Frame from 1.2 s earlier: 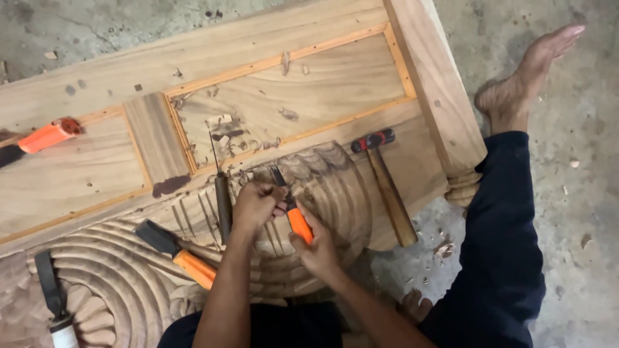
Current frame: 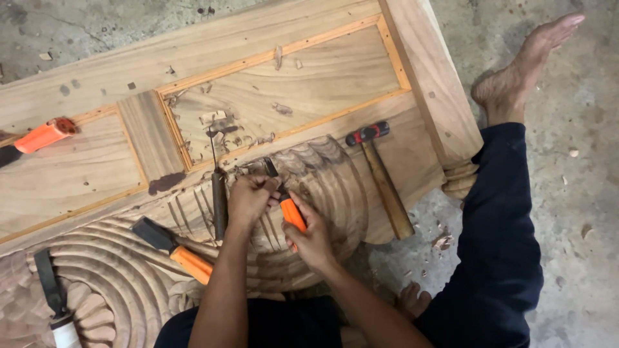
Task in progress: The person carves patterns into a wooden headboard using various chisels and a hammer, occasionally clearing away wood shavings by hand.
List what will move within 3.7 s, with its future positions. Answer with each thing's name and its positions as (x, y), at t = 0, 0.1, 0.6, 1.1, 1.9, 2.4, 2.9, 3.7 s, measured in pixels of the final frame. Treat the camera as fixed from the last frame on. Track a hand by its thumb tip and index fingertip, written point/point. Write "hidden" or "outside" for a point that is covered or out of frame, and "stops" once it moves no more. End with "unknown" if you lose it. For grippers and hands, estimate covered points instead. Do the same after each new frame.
left hand: (277, 180)/(278, 186) (272, 179)/(274, 185) (282, 193)/(280, 200) (280, 187)/(279, 195) (281, 188)/(281, 192) (287, 197)/(281, 204) (282, 192)/(280, 198) (279, 183)/(278, 192)
right hand: (283, 225)/(290, 192) (281, 223)/(291, 186) (288, 239)/(293, 205) (287, 234)/(293, 201) (287, 229)/(296, 193) (287, 238)/(294, 205) (286, 238)/(292, 204) (283, 226)/(290, 193)

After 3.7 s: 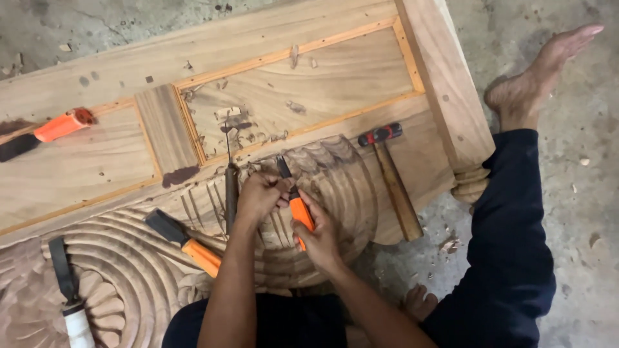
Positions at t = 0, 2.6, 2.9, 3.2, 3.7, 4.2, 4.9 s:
narrow chisel with orange handle: (295, 202) (317, 189) (314, 191) (299, 201) (303, 195) (305, 194) (302, 190)
thin chisel with dark wooden handle: (231, 179) (231, 179) (231, 179) (218, 172) (203, 192) (197, 187) (197, 187)
left hand: (291, 182)/(289, 191) outside (228, 259)/(227, 242) (295, 193)/(293, 195) (289, 179)/(290, 187) (292, 176)/(292, 186) (291, 176)/(291, 180)
right hand: (293, 225)/(300, 192) (313, 214)/(327, 189) (313, 218)/(323, 190) (304, 219)/(305, 192) (311, 217)/(315, 193) (314, 216)/(317, 194) (310, 214)/(313, 189)

